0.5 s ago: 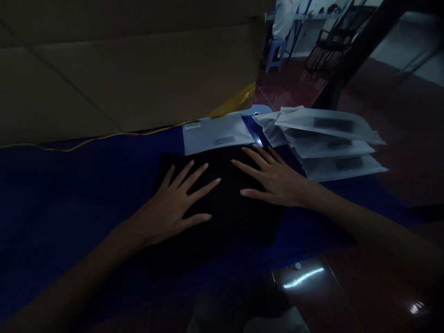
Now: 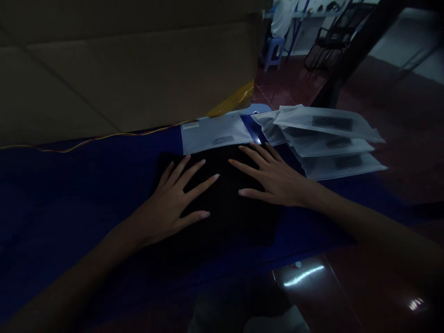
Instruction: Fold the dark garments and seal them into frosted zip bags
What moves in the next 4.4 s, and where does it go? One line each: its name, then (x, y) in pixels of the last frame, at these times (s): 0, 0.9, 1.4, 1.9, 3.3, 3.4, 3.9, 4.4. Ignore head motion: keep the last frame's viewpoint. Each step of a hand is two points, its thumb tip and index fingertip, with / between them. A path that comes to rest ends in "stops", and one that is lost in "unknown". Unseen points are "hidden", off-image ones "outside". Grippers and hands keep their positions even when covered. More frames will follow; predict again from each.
black garment: (219, 201) (219, 198) (220, 197) (221, 186) (222, 184) (222, 185) (225, 181) (226, 181)
left hand: (209, 213)/(219, 178) (199, 253)/(191, 249) (174, 226)/(179, 245) (164, 157)/(177, 146) (206, 210)/(215, 178) (206, 210)/(215, 178) (204, 213)/(214, 180) (192, 200)/(209, 179)
right hand: (238, 196)/(230, 159) (266, 231)/(249, 219) (251, 187)/(253, 196) (253, 163)/(243, 148) (242, 187)/(228, 163) (243, 187)/(228, 164) (252, 165)/(244, 152) (257, 160)/(258, 162)

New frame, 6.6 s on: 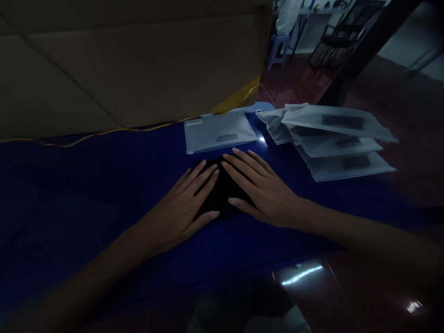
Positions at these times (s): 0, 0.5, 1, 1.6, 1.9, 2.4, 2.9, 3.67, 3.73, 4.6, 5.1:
black garment: (222, 189) (223, 187) (224, 187) (229, 189) (227, 188) (221, 202) (224, 188) (216, 218) stops
frosted zip bag with label: (220, 131) (220, 131) (220, 131) (220, 131) (220, 131) (220, 131) (220, 131) (210, 142) (204, 148) (216, 155) (223, 160)
left hand: (218, 214)/(221, 171) (212, 206)/(216, 169) (201, 200)/(219, 175) (206, 202)/(222, 177) (212, 202)/(212, 159) (203, 196)/(226, 170) (217, 212)/(224, 170) (200, 180)/(200, 152) (197, 177)/(199, 153) unknown
right hand: (228, 203)/(222, 165) (239, 187)/(228, 161) (244, 180)/(231, 157) (241, 175)/(251, 150) (239, 180)/(242, 161) (232, 241)/(216, 218) (240, 196)/(228, 183) (241, 229)/(226, 216) (240, 219)/(227, 213) (236, 209)/(225, 209) (236, 204)/(222, 200)

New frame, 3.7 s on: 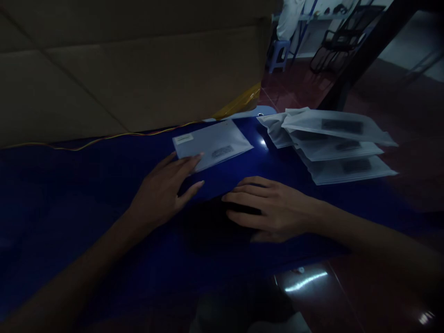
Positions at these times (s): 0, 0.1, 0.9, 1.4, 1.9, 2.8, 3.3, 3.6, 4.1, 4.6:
black garment: (218, 220) (219, 220) (221, 220) (218, 221) (225, 204) (227, 191) (225, 184) (225, 181) (228, 171) (242, 182)
frosted zip bag with label: (212, 146) (207, 152) (218, 159) (225, 163) (223, 166) (226, 171) (224, 175) (226, 175) (231, 169) (245, 180)
right hand: (243, 232)/(228, 218) (242, 222)/(229, 215) (238, 212)/(226, 211) (238, 207)/(224, 202) (249, 185)/(231, 176) (249, 183)/(236, 176) (240, 192)/(227, 187) (238, 196)/(223, 189) (239, 189)/(229, 176) (229, 230)/(227, 226)

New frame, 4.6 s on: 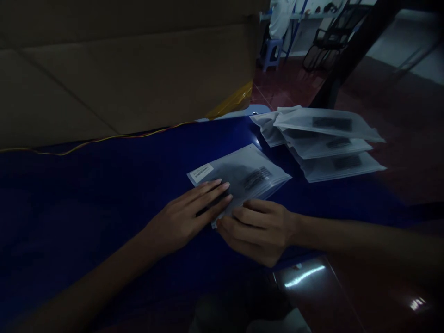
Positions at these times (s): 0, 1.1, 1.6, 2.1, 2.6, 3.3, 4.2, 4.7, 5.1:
black garment: (235, 183) (222, 171) (219, 171) (214, 186) (215, 184) (213, 178) (247, 137) stops
frosted zip bag with label: (237, 180) (221, 170) (219, 169) (214, 185) (215, 183) (215, 176) (244, 135) stops
left hand: (213, 215)/(234, 199) (189, 198)/(215, 189) (188, 196)/(213, 187) (206, 226)/(217, 185) (216, 231)/(219, 180) (188, 197)/(210, 171) (200, 198)/(202, 169) stops
right hand: (222, 232)/(220, 228) (253, 173)/(250, 181) (264, 165)/(255, 161) (234, 205)/(216, 176) (232, 210)/(216, 177) (237, 200)/(217, 192) (236, 168)/(234, 138) (225, 225)/(206, 197) (226, 226)/(207, 196)

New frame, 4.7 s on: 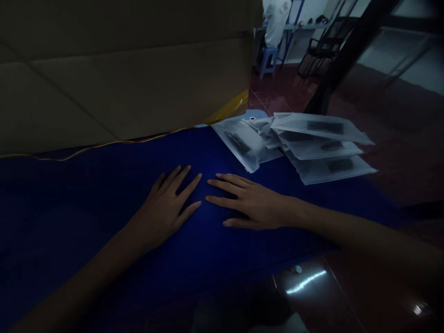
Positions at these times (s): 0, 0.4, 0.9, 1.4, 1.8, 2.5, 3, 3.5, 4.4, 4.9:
black garment: (243, 142) (243, 142) (243, 142) (243, 142) (239, 141) (204, 184) (197, 177) stops
frosted zip bag with label: (244, 141) (244, 141) (244, 141) (244, 141) (241, 139) (203, 180) (192, 175) (192, 175) (191, 177) (195, 175)
right hand: (224, 228)/(205, 200) (225, 228)/(206, 200) (225, 227)/(206, 200) (242, 173)/(231, 150) (246, 166)/(235, 156) (228, 204)/(215, 201) (229, 192)/(228, 189) (229, 191)/(227, 187) (228, 207)/(231, 211) (238, 196)/(242, 200)

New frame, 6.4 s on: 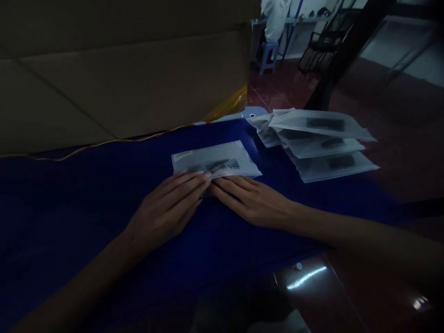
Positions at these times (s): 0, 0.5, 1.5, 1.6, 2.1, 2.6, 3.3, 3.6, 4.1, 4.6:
black garment: (214, 167) (214, 176) (215, 194) (214, 192) (215, 200) (228, 202) (224, 203) (236, 189) (212, 186) (212, 186)
frosted zip bag with label: (214, 164) (217, 173) (207, 158) (207, 157) (198, 144) stops
left hand: (196, 198)/(213, 183) (204, 207)/(225, 189) (185, 186)/(192, 173) (187, 188)/(193, 175) (182, 182)/(183, 159) (209, 222)/(208, 173) (201, 215)/(210, 180) (208, 241)/(227, 220) (191, 200)/(175, 196) (173, 196)/(180, 177)

